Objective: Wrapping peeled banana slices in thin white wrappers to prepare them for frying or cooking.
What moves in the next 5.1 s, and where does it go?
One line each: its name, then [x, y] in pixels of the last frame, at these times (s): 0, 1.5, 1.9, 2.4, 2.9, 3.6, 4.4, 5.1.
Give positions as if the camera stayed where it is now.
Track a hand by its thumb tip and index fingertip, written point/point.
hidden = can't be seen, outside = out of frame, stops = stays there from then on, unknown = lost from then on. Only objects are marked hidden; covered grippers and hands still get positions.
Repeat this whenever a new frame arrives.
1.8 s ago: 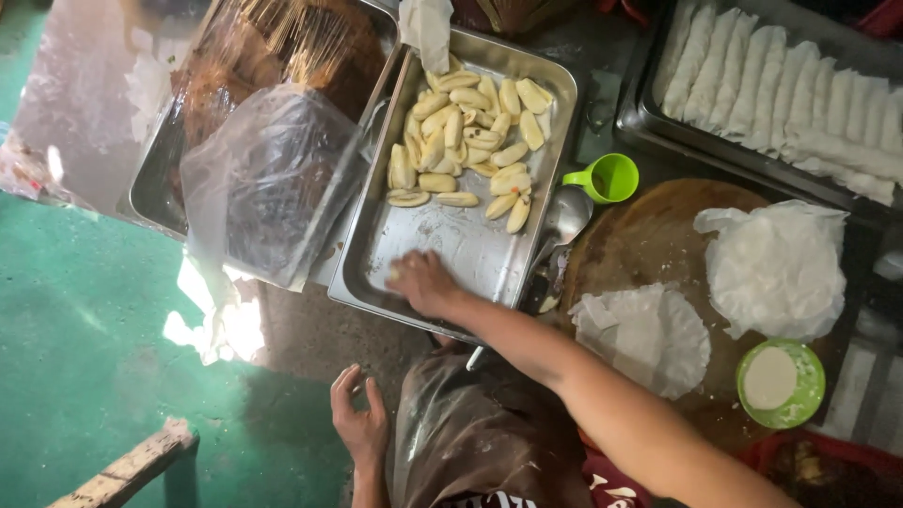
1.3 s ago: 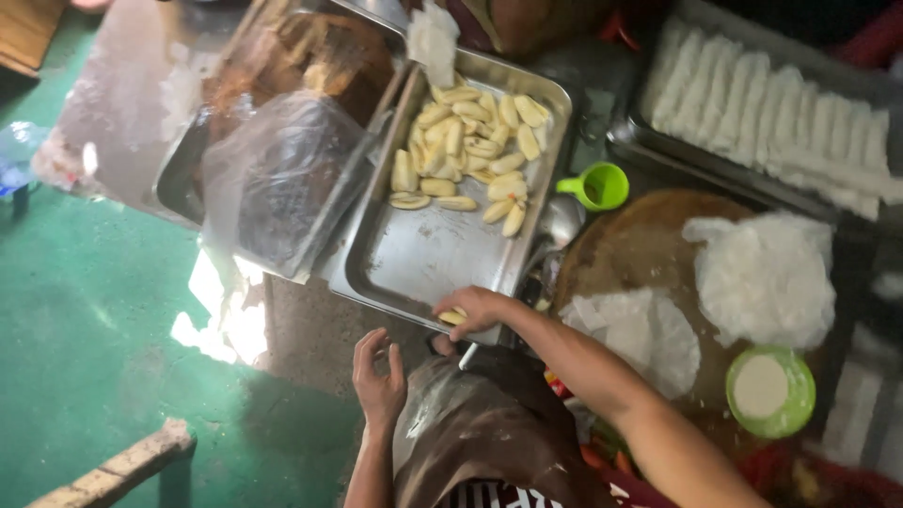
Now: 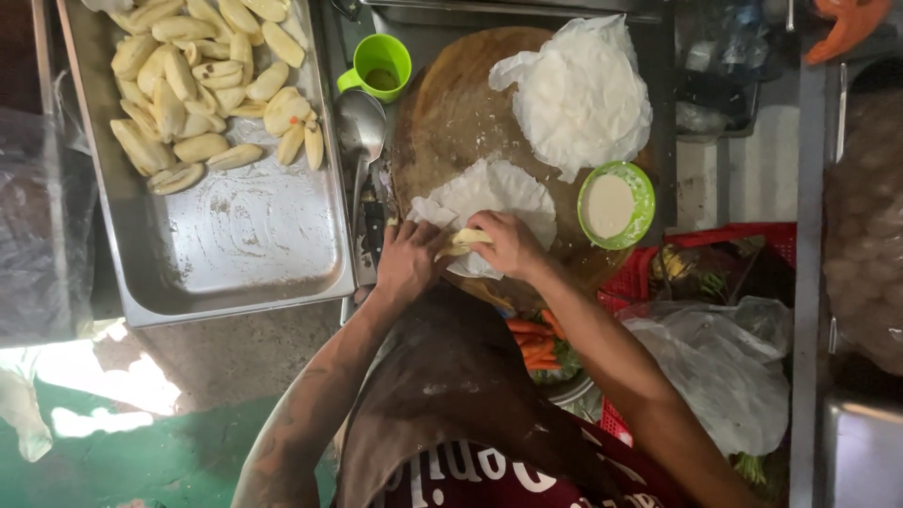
peeled banana slice: [451, 248] [471, 249] [470, 247] [465, 245] hidden hidden [462, 244] [472, 243]
peeled banana slice: [473, 237] [511, 244] [511, 244] [503, 247] [444, 246] stops
peeled banana slice: [236, 157] [236, 157] [236, 157] [236, 157] [236, 157] [231, 179] [323, 195] [409, 209]
left hand: [450, 261]/[447, 234] [467, 262]/[466, 240] [471, 262]/[465, 238] [461, 260]/[461, 237] [393, 280]/[384, 253] [208, 407]/[162, 408] [217, 387]/[178, 383] [371, 284]/[351, 261]
right hand: [471, 245]/[468, 228] [501, 254]/[511, 245] [502, 251]/[503, 244] [486, 257]/[492, 234] [392, 216]/[386, 192] [240, 179]/[226, 176] [268, 219]/[258, 218] [421, 217]/[403, 190]

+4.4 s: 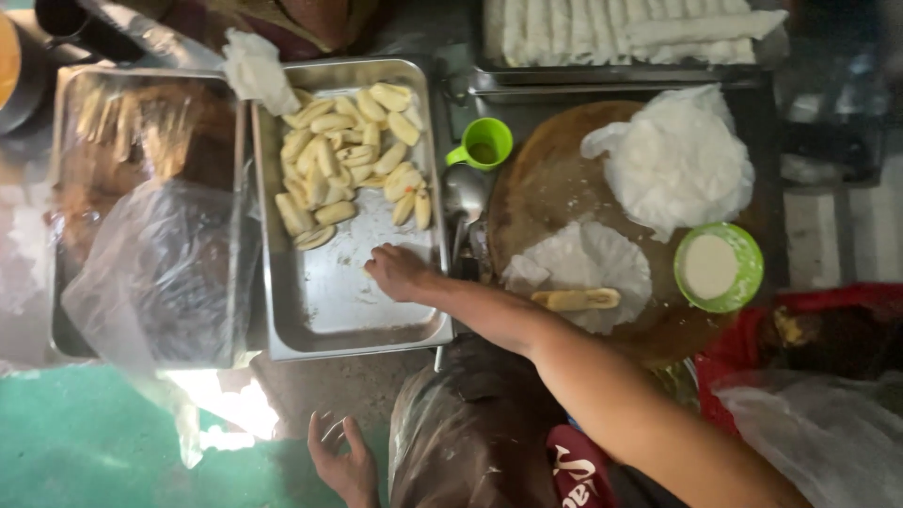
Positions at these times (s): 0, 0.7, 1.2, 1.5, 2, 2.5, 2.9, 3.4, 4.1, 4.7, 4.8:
peeled banana slice: [557, 301] [567, 300] [574, 300] [580, 299] [584, 305] [586, 304] [585, 302] [591, 309] hidden hidden hidden
peeled banana slice: [434, 253] [516, 267] [607, 298] [615, 298] [620, 298] [625, 301] [631, 298] [622, 303] [620, 301] hidden hidden
left hand: [346, 421]/[315, 414] [480, 338]/[464, 316] [567, 315]/[576, 292] [577, 315]/[584, 291] [590, 332]/[588, 288] [596, 331]/[584, 327] [590, 332]/[592, 313] [595, 326]/[593, 315] [598, 319]/[594, 311] [595, 305]/[592, 301] [589, 297]/[585, 292]
right hand: [386, 273]/[378, 272] [524, 276]/[509, 252] [612, 311]/[604, 289] [618, 311]/[614, 284] [628, 319]/[623, 284] [609, 339]/[624, 320] [620, 320]/[627, 312] [626, 320]/[621, 314] [623, 317]/[623, 311] [622, 304]/[621, 301] [626, 295]/[624, 294]

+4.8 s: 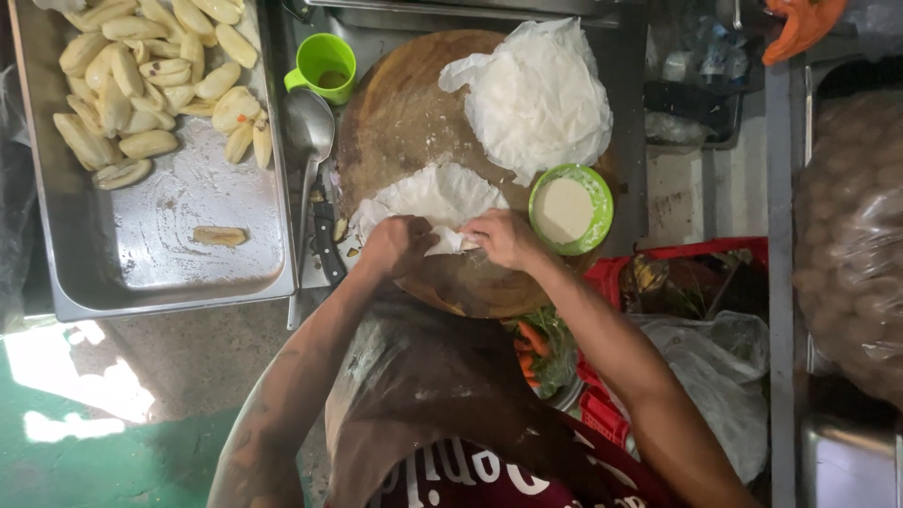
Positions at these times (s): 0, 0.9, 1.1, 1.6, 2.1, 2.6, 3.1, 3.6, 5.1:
thin white wrapper: [437, 207] [445, 206] [439, 200] [437, 199] [438, 200] [437, 207] [437, 234] [440, 236] [436, 230]
left hand: [430, 239]/[430, 234] [428, 229]/[425, 214] [438, 248]/[441, 242] [429, 235]/[431, 229] [431, 222]/[426, 227] [421, 239]/[422, 225] [414, 259]/[422, 252] [411, 247]/[418, 248] [411, 248]/[414, 228]
right hand: [469, 237]/[469, 237] [453, 247]/[449, 240] [455, 240]/[455, 241] [459, 230]/[455, 232] [461, 222]/[457, 222] [455, 235]/[460, 219] [461, 263]/[460, 248] [464, 253]/[465, 244] [461, 243]/[466, 234]

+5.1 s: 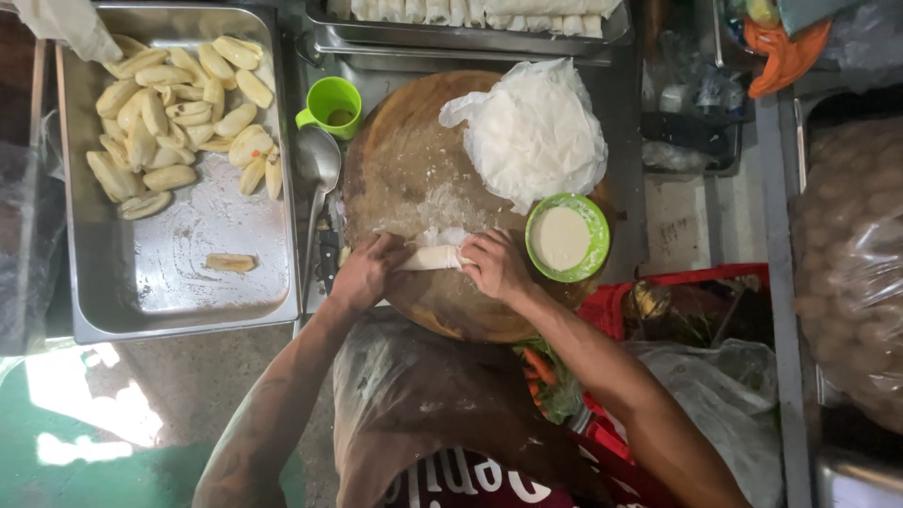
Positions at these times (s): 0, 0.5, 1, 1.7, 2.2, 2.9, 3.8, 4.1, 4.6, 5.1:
thin white wrapper: [435, 254] [430, 246] [432, 233] [436, 255] [435, 256] [443, 220] [441, 267] [439, 272] [440, 266] [441, 261]
left hand: [410, 271]/[413, 252] [407, 256]/[409, 238] [406, 229]/[412, 222] [408, 267]/[413, 250] [414, 267]/[417, 245] [419, 227]/[420, 209] [413, 282]/[424, 269] [419, 289]/[421, 276] [412, 271]/[419, 273] [422, 279]/[428, 262]
right hand: [459, 267]/[464, 258] [460, 254]/[465, 249] [463, 236]/[458, 229] [460, 269]/[460, 258] [453, 270]/[459, 252] [467, 227]/[466, 212] [455, 285]/[464, 281] [457, 286]/[464, 284] [456, 264]/[458, 264] [466, 263]/[463, 247]

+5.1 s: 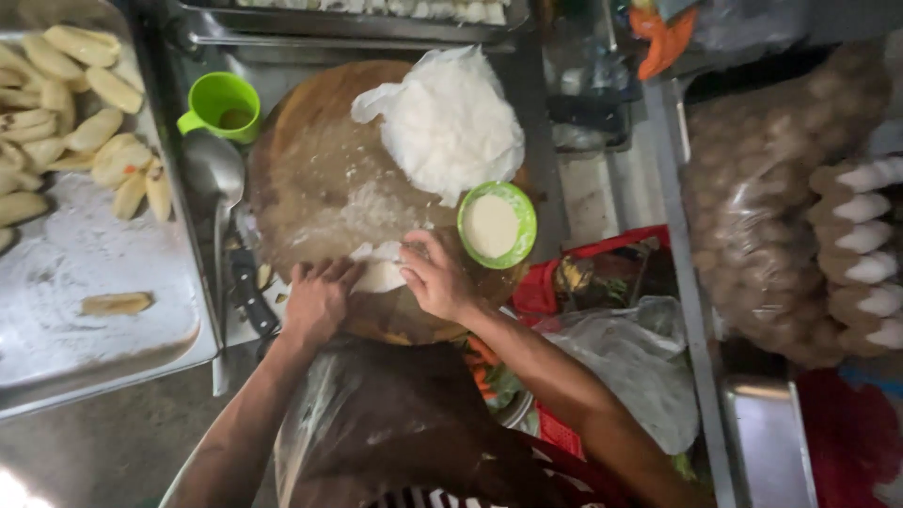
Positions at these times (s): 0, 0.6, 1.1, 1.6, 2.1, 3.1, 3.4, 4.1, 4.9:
thin white wrapper: [377, 270] [379, 279] [367, 284] [378, 295] [370, 281] [396, 275] [397, 279] [371, 276] [382, 277]
left hand: [359, 291]/[362, 271] [356, 309]/[364, 296] [354, 320]/[363, 300] [366, 325]/[365, 305] [357, 317]/[365, 300] [353, 319]/[362, 303] [351, 312]/[363, 299] [355, 308]/[364, 297] [358, 306]/[364, 296]
right hand: [403, 268]/[399, 252] [483, 231]/[479, 226] [384, 250]/[375, 248] [316, 281]/[302, 279] [414, 269]/[405, 259] [284, 269]/[279, 275] [316, 236]/[287, 251] [402, 237]/[391, 233] [454, 285]/[453, 272]

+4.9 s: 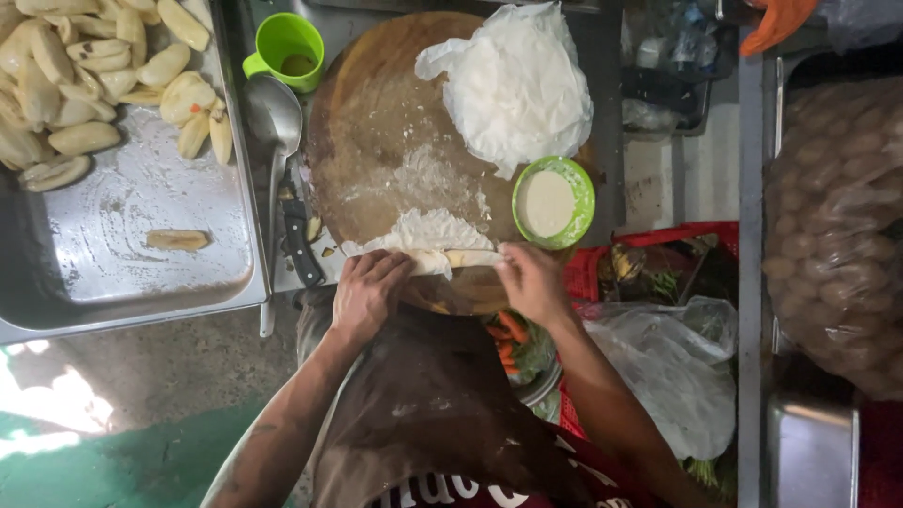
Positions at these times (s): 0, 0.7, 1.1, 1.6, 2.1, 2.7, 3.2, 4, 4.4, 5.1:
thin white wrapper: [430, 248] [406, 249] [442, 240] [418, 245] [426, 249] [421, 254] [422, 255] [426, 247] stops
left hand: [405, 275]/[411, 266] [404, 279]/[411, 268] [399, 282]/[405, 277] [405, 271]/[410, 263] [402, 269]/[411, 262] [405, 262]/[409, 254] [405, 249]/[410, 247] [388, 270]/[402, 240] [394, 260]/[399, 240] [387, 254]/[382, 262]
right hand: [501, 264]/[502, 251] [415, 246]/[421, 234] [357, 253]/[342, 234] [426, 272]/[428, 252] [449, 254]/[442, 242] [438, 257]/[432, 256] [437, 248]/[436, 244] [439, 265]/[441, 245] stops

